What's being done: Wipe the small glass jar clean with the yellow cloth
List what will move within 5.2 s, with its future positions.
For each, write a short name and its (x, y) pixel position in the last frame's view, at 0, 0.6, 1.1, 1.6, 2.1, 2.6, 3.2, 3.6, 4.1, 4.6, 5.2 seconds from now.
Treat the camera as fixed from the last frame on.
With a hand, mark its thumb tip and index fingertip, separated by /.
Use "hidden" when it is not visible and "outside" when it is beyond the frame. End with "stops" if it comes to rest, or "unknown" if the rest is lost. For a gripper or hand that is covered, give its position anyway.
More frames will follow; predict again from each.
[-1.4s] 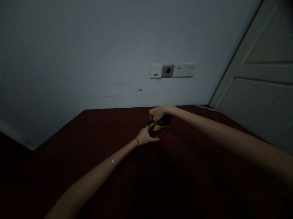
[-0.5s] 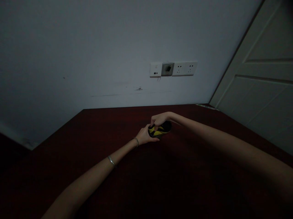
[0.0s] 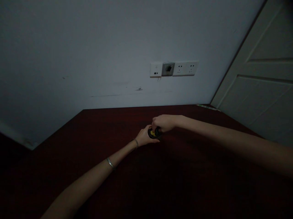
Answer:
yellow and black cloth: (155, 132) (152, 132) (159, 132) (159, 127) (159, 129) (159, 131) (159, 124) (156, 128) (158, 128) (160, 128) (163, 128)
right hand: (160, 130)/(154, 132) (155, 134)/(154, 132) (154, 130)/(152, 133) (158, 125)/(154, 125) (155, 134)/(155, 136) (154, 132)/(154, 133) (154, 121)/(151, 123) (162, 127)/(156, 127) (156, 133)/(157, 135) (154, 135)/(152, 135) (156, 131)/(151, 132)

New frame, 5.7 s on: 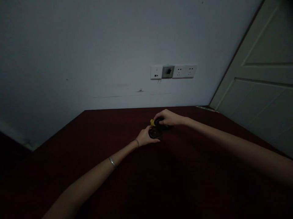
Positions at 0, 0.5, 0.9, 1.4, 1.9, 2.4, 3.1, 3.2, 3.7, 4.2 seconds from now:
yellow and black cloth: (158, 123) (155, 132) (155, 130) (153, 132) (153, 133) (162, 132) (157, 131) (156, 131) (157, 127) (152, 128)
right hand: (160, 123)/(153, 122) (158, 135)/(155, 136) (159, 132)/(155, 131) (156, 132)/(157, 133) (155, 132)/(155, 131) (157, 140)/(155, 136) (153, 130)/(156, 131) (155, 127)/(157, 128) (154, 124)/(157, 124) (153, 130)/(154, 129)

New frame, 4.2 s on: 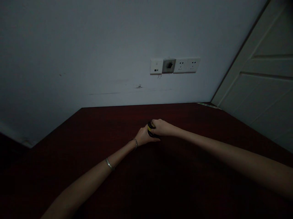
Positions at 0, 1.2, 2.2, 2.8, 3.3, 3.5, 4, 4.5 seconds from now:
yellow and black cloth: (151, 128) (157, 120) (153, 134) (157, 132) (160, 122) (158, 123) (151, 129) (153, 131)
right hand: (152, 130)/(153, 129) (163, 123)/(151, 119) (155, 133)/(154, 132) (148, 132)/(148, 129) (161, 121)/(159, 123) (160, 122)/(157, 118) (153, 129)/(151, 126) (157, 132)/(151, 132)

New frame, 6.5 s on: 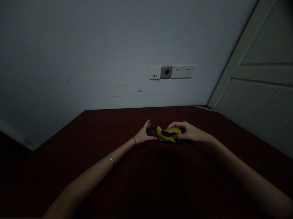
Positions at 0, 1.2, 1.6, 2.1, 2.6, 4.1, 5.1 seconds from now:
yellow and black cloth: (169, 134) (161, 128) (170, 121) (169, 119) (159, 120) (156, 132) (154, 124)
left hand: (156, 140)/(149, 120) (161, 126)/(164, 123) (153, 120)/(154, 114) (156, 138)/(151, 119) (156, 138)/(150, 120) (155, 136)/(152, 126) (156, 136)/(152, 124)
right hand: (175, 137)/(167, 131) (162, 132)/(157, 117) (168, 122)/(166, 118) (166, 116)/(165, 117) (161, 122)/(154, 116) (157, 134)/(154, 130) (152, 127)/(148, 121)

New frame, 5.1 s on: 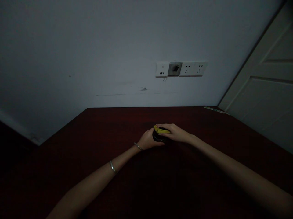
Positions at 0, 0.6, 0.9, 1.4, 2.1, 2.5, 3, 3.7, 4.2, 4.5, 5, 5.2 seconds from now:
yellow and black cloth: (162, 130) (163, 134) (165, 137) (173, 140) (174, 126) (163, 124) (154, 120) (146, 120) (151, 125) (156, 128) (158, 133) (158, 134)
small glass jar: (158, 136) (158, 135) (159, 135) (157, 135) (161, 136) (161, 136) (161, 136) (161, 136) (163, 138) (163, 138) (165, 139) (165, 140)
left hand: (164, 145)/(159, 129) (164, 145)/(158, 131) (164, 144)/(158, 131) (165, 145)/(159, 130) (163, 145)/(157, 112) (162, 119)/(164, 116) (154, 115)/(153, 111) (149, 114)/(149, 113) (150, 126)/(154, 122) (151, 129)/(159, 126) (153, 133)/(160, 133) (155, 134)/(158, 135)
right hand: (160, 135)/(155, 126) (165, 138)/(160, 133) (164, 140)/(161, 137) (169, 126)/(169, 134) (178, 110)/(175, 107) (169, 111)/(166, 103) (160, 126)/(161, 113) (167, 125)/(165, 118) (164, 147)/(160, 128) (164, 147)/(160, 130) stops

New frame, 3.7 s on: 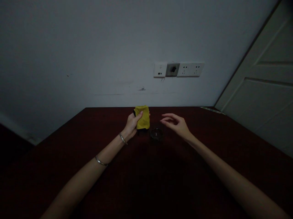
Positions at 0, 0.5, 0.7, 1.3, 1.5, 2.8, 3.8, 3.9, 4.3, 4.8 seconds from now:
yellow and black cloth: (142, 118) (148, 123) (152, 127) (155, 131) (155, 132) (152, 137) (155, 128) (156, 130) (154, 133) (155, 140)
small glass jar: (157, 134) (159, 135) (159, 136) (161, 137) stops
left hand: (145, 113)/(146, 111) (146, 124)/(150, 121) (148, 128)/(156, 125) (150, 131)/(156, 132) (151, 132)/(155, 133) (155, 134)/(156, 133) (151, 128)/(158, 127) (151, 129)/(158, 128) (148, 133)/(157, 132) (149, 142)/(157, 141)
right hand: (163, 123)/(161, 116) (161, 145)/(157, 126) (160, 145)/(157, 129) stops

